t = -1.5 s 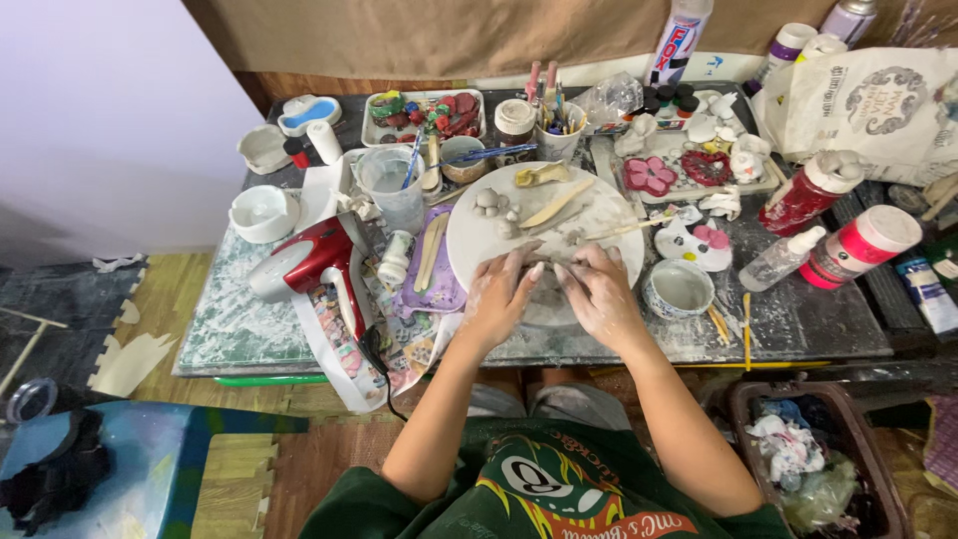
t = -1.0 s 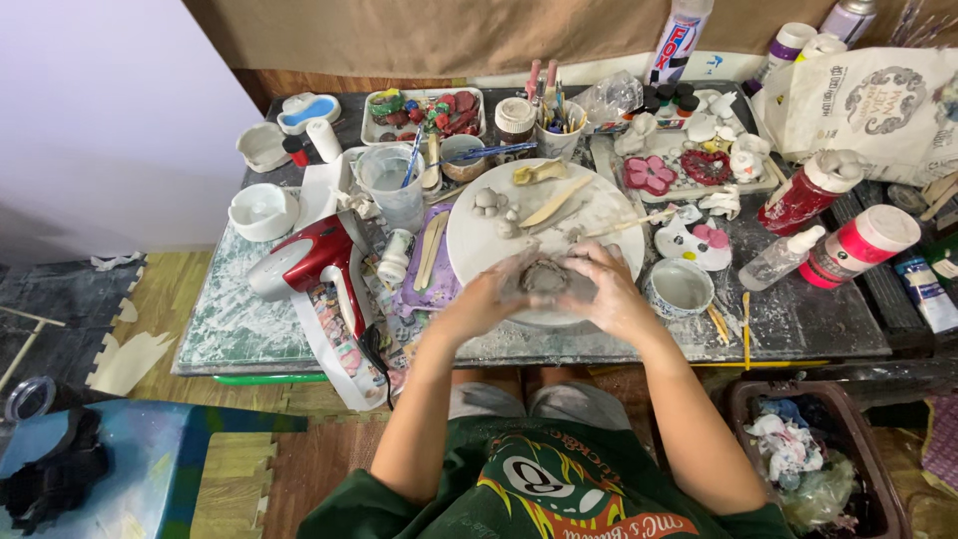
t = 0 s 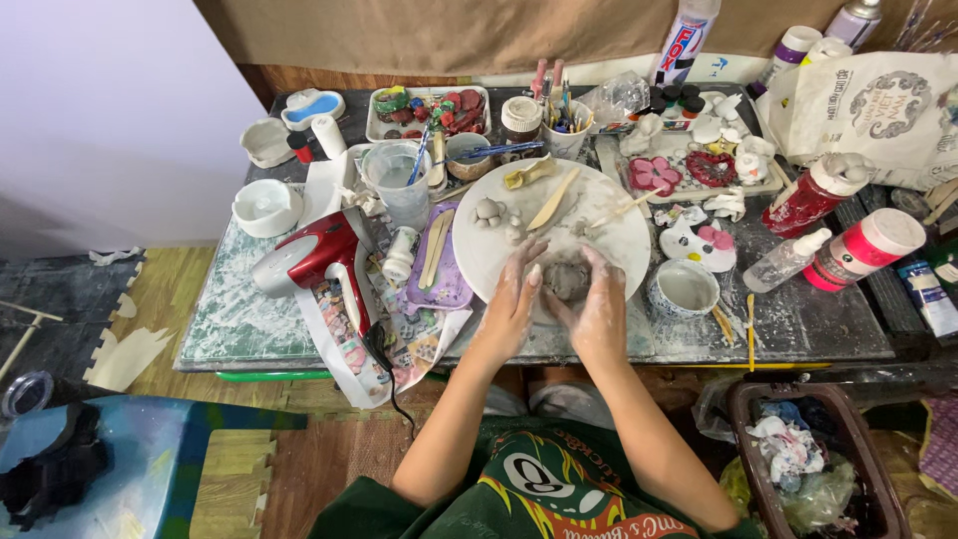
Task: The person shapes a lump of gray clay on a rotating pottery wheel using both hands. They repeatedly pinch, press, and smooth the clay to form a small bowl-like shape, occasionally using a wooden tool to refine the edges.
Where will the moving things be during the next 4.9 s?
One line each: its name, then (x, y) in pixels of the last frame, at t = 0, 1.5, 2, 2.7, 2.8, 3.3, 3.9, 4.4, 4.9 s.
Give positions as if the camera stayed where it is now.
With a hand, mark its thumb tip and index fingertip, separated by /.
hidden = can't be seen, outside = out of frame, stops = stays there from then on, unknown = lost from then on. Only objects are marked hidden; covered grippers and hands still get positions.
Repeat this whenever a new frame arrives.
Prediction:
small gray clay bowl: (564, 280) (555, 279) (544, 284) (547, 277) (546, 280) (542, 280) (541, 279) (544, 280) (557, 284)
clay-stained yellow sponge: (530, 174) (530, 174) (530, 174) (737, 262) (727, 280) (714, 239) (593, 273) (581, 266) (601, 281)
left hand: (537, 270)/(533, 238) (564, 307)/(549, 245) (546, 317)/(543, 245) (554, 308)/(548, 248) (554, 309)/(547, 249) (551, 309)/(540, 246) (557, 306)/(537, 252) (558, 307)/(539, 254) (580, 304)/(539, 246)
right hand: (547, 293)/(583, 245) (580, 296)/(583, 257) (578, 183)/(584, 143) (720, 279)/(716, 258) (701, 296)/(705, 285) (682, 254)/(687, 241) (585, 278)/(587, 269) (579, 277)/(575, 262) (592, 285)/(595, 279)

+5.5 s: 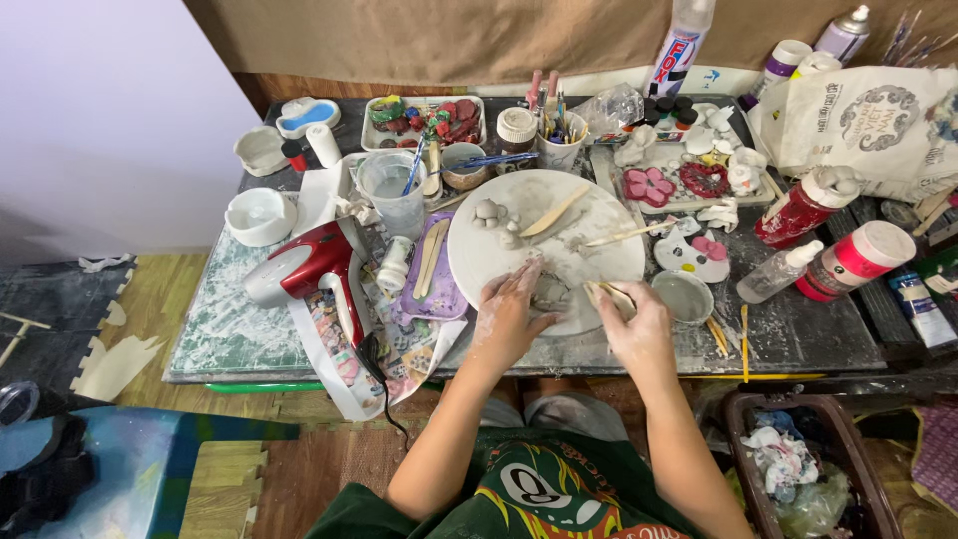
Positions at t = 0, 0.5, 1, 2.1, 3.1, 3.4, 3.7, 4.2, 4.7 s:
small gray clay bowl: (549, 293) (549, 290) (549, 288) (535, 289) (532, 285) (532, 284) (531, 284) (533, 294) (542, 289)
clay-stained yellow sponge: (612, 298) (606, 299) (589, 278) (594, 308) (585, 290) (583, 290) (581, 291) (572, 308) (567, 310)
left hand: (556, 320)/(536, 258) (554, 317)/(538, 263) (552, 318)/(536, 262) (540, 295)/(530, 255) (532, 290)/(532, 259) (533, 287)/(532, 259) (526, 287)/(531, 258) stops
right hand: (597, 295)/(602, 287) (591, 309)/(590, 298) (577, 283)/(583, 268) (594, 323)/(590, 294) (580, 293)/(565, 294) (583, 300)/(564, 298) (576, 296)/(559, 297) (579, 318)/(564, 312) (564, 336)/(552, 318)

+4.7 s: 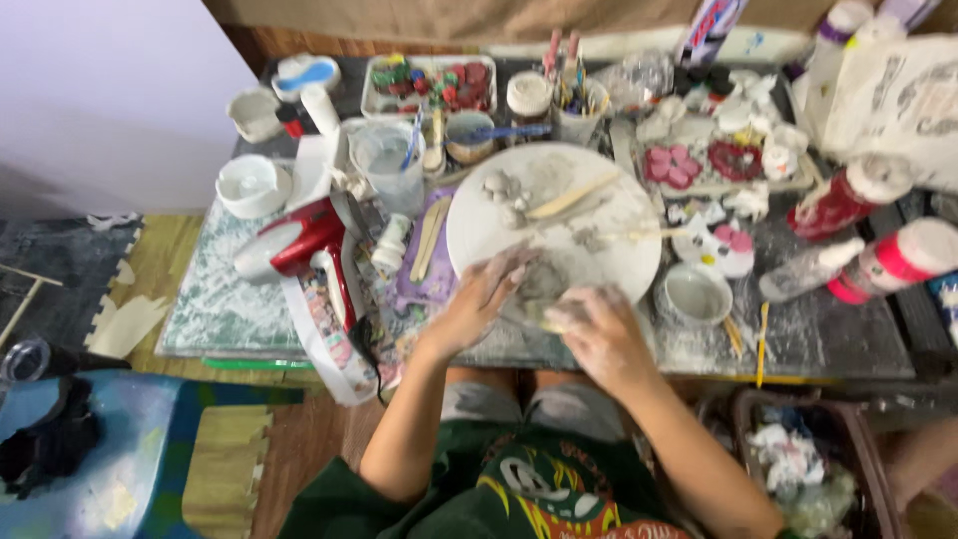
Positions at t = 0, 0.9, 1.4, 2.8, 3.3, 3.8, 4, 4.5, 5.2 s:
small gray clay bowl: (542, 284) (568, 267) (582, 266) (582, 266) (582, 266) (582, 267) (576, 269) (577, 270) (564, 273)
clay-stained yellow sponge: (566, 317) (613, 312) (639, 310) (667, 280) (630, 285) (656, 278) (642, 290) (613, 306) (658, 280)
left hand: (521, 275)/(533, 250) (538, 279)/(542, 253) (546, 279)/(549, 246) (571, 298)/(558, 241) (579, 307)/(563, 243) (556, 276)/(558, 250) (548, 280)/(553, 249) (547, 278)/(554, 243) (538, 275)/(538, 240)
right hand: (565, 333)/(552, 315) (597, 321)/(609, 298) (623, 321)/(631, 295) (661, 286)/(667, 276) (644, 288)/(632, 279) (665, 280)/(657, 271) (640, 296)/(643, 284) (612, 312)/(611, 304) (653, 287)/(660, 269)

